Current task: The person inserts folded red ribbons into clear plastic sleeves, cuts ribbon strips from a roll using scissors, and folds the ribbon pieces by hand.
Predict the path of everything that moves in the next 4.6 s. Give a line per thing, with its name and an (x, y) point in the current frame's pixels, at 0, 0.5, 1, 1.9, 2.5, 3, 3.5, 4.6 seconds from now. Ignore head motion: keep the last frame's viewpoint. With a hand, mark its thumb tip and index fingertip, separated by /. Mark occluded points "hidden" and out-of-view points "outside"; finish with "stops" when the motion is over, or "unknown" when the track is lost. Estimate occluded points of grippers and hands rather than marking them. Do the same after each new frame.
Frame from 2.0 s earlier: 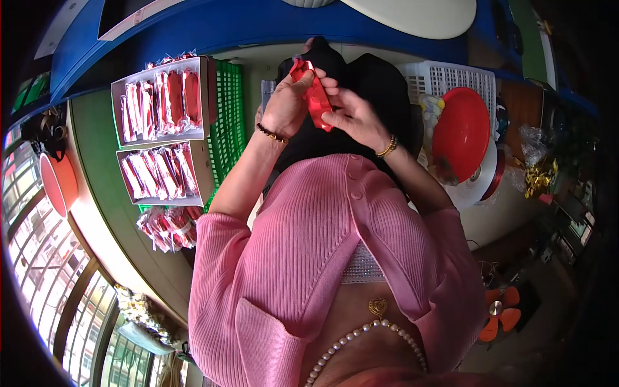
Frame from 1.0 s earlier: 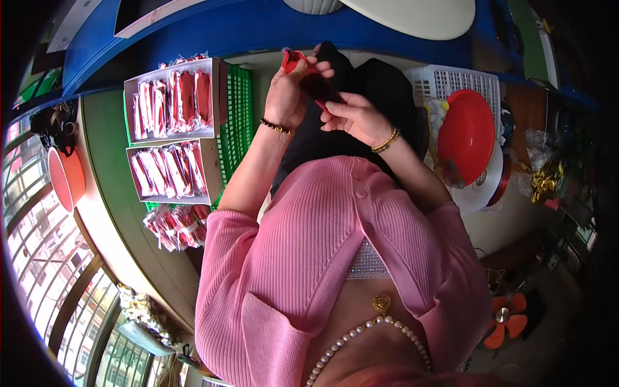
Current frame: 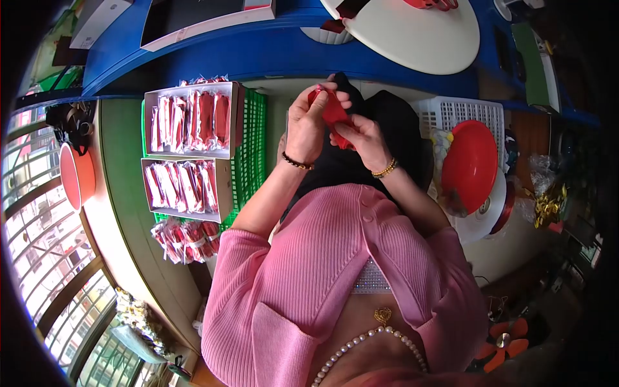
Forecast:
folded red ribbon: (333, 114) (338, 117) (338, 120) (332, 116) (336, 102) (344, 111) (351, 115) (339, 151)
clear plastic sleeve: hidden hidden hidden hidden hidden hidden outside (308, 145)
left hand: (324, 93)/(335, 86) (313, 88)/(339, 82) (335, 99)/(338, 89) (318, 89)/(324, 88) (258, 12)/(259, 11) (243, 7)/(232, 7) outside (312, 140)/(316, 142)
right hand: (338, 125)/(335, 128) (345, 127)/(339, 128) (343, 130)/(337, 131) (332, 134)/(340, 121) (342, 119)/(347, 120) (350, 129)/(354, 129) (355, 134)/(360, 133) (349, 165)/(354, 162)

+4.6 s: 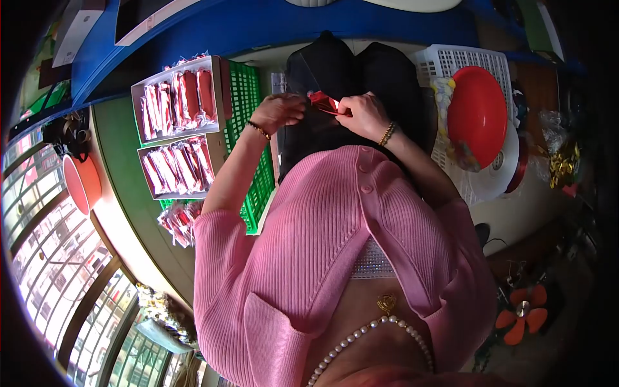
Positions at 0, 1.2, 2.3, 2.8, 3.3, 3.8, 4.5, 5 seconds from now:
folded red ribbon: (327, 104) (339, 101) (326, 87) (325, 92) (311, 86) (314, 88) (308, 84) (315, 87)
clear plastic sleeve: (294, 103) (309, 89) (306, 75) (297, 67) (295, 76) (302, 80) (308, 84) (317, 89)
left hand: (297, 97)/(302, 99) (297, 77)/(298, 84) (321, 83)/(317, 84) (304, 51)/(316, 60) (284, 49)/(301, 58) (295, 59)/(317, 69) (317, 79)/(332, 81) (319, 81)/(340, 80)
right hand: (340, 117)/(345, 114) (353, 116)/(359, 112) (337, 104)/(344, 101) (324, 111)/(328, 87) (331, 105)/(324, 91) (337, 102)/(330, 90) (338, 107)/(331, 92) (352, 123)/(348, 125)

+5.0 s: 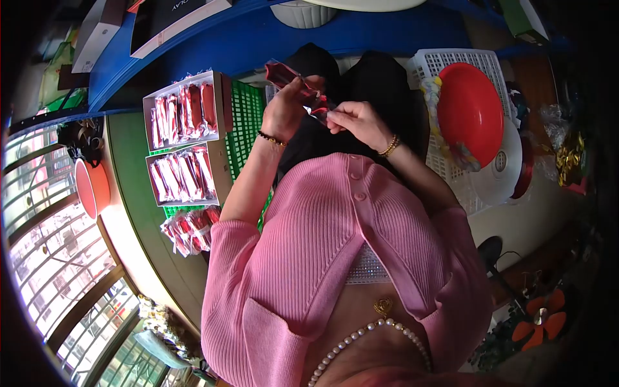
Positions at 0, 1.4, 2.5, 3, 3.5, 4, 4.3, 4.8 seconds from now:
folded red ribbon: (295, 85) (286, 79) (286, 77) (283, 78) (288, 81) (293, 83) (278, 80) (289, 75)
clear plastic sleeve: (297, 87) (289, 82) (288, 79) (286, 80) (290, 82) (293, 83) (278, 80) (293, 81)
left hand: (297, 79)/(317, 79) (289, 75)/(307, 73) (288, 72)/(306, 72) (287, 74)/(302, 73) (289, 74)/(308, 72) (296, 76)/(302, 70) (278, 72)/(294, 71) (283, 69)/(303, 73)
right hand: (331, 116)/(328, 120) (326, 92)/(329, 82) (315, 89)/(313, 83) (326, 83)/(327, 81) (325, 85)/(323, 89) (322, 87)/(330, 93) (325, 92)/(333, 99) (308, 88)/(308, 92)

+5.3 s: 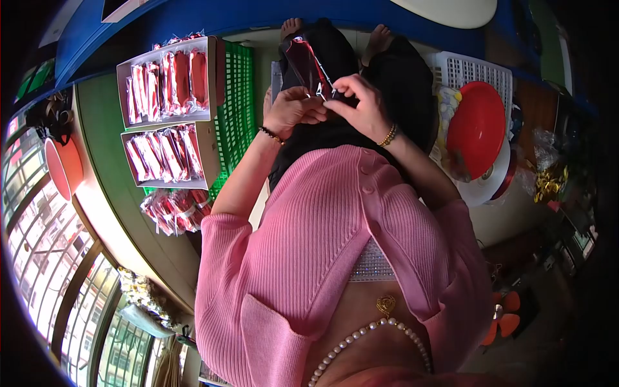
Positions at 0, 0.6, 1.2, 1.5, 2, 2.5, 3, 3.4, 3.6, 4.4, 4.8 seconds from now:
folded red ribbon: (309, 66) (312, 64) (323, 61) (312, 63) (303, 65) (299, 70) (296, 74) (287, 79) (283, 82) (247, 68) hidden
clear plastic sleeve: (309, 70) (312, 67) (324, 67) (311, 66) (304, 69) (299, 70) (296, 74) (286, 79) (282, 82) (247, 68) hidden
left hand: (319, 99)/(318, 101) (322, 97)/(319, 97) (318, 86)/(320, 92) (304, 94)/(302, 96) (302, 98)/(302, 105) (298, 124)/(308, 107) (301, 106)/(297, 106) (302, 112)/(296, 119) (298, 113)/(292, 115) (263, 99)/(257, 102) (165, 107)/(158, 110)
right hand: (330, 103)/(338, 89) (323, 115)/(332, 112) (461, 120)/(460, 124) (464, 128)/(472, 128) (325, 108)/(315, 101) (324, 108)/(318, 104) (317, 102)/(320, 103) (308, 100)/(318, 103) (303, 102)/(316, 104) (324, 84)/(329, 78) (327, 91)/(329, 86)

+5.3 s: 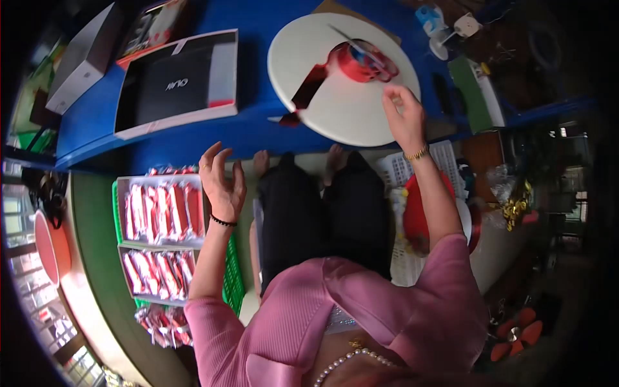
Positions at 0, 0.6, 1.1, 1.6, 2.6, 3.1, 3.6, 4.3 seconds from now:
red-handled scissors: (366, 53) (363, 49) (400, 82) (393, 96) (409, 129) (409, 145) (378, 134) (362, 130)
long red ribbon strip: (307, 89) (329, 109) (264, 200) (267, 204) (280, 144) (303, 105) (228, 184) (208, 200)
left hand: (236, 164)/(229, 151) (323, 80)/(323, 77) (240, 247)/(237, 244) (242, 220)/(230, 215) (328, 89)/(321, 88) (293, 127)/(289, 124) (212, 214)/(211, 215) (177, 258)/(176, 257)
right hand: (385, 97)/(387, 91) (373, 69)/(383, 60) (392, 104)/(393, 99) (386, 122)/(387, 114) (399, 164)/(401, 151) (400, 167)/(404, 159) (373, 158)/(378, 151) (358, 151)/(362, 149)

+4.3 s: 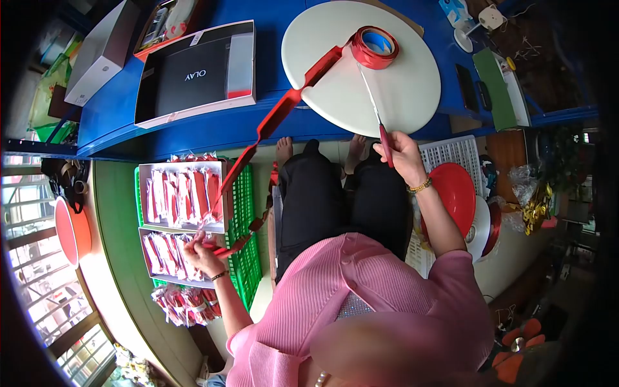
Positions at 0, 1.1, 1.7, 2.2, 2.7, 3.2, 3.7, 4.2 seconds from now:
red-handled scissors: (380, 123) (369, 133) (364, 138) (361, 92) (333, 89) (365, 86) (378, 96) (408, 131)
long red ribbon strip: (227, 186) (291, 162) (282, 167) (262, 171) (286, 165) (324, 140) (349, 125) (343, 127)
left hand: (195, 241)/(194, 241) (339, 120)/(317, 115) (345, 139)/(347, 137) (306, 124)/(304, 125) (316, 159)/(307, 142) (319, 98)/(320, 109) (359, 98)/(361, 99) (350, 114)/(356, 116)
right hand: (376, 145)/(380, 142) (368, 148)/(375, 151) (362, 154)/(367, 156) (357, 102)/(358, 107) (323, 113)/(327, 102) (344, 112)/(348, 91) (356, 122)/(360, 112) (408, 151)/(405, 151)

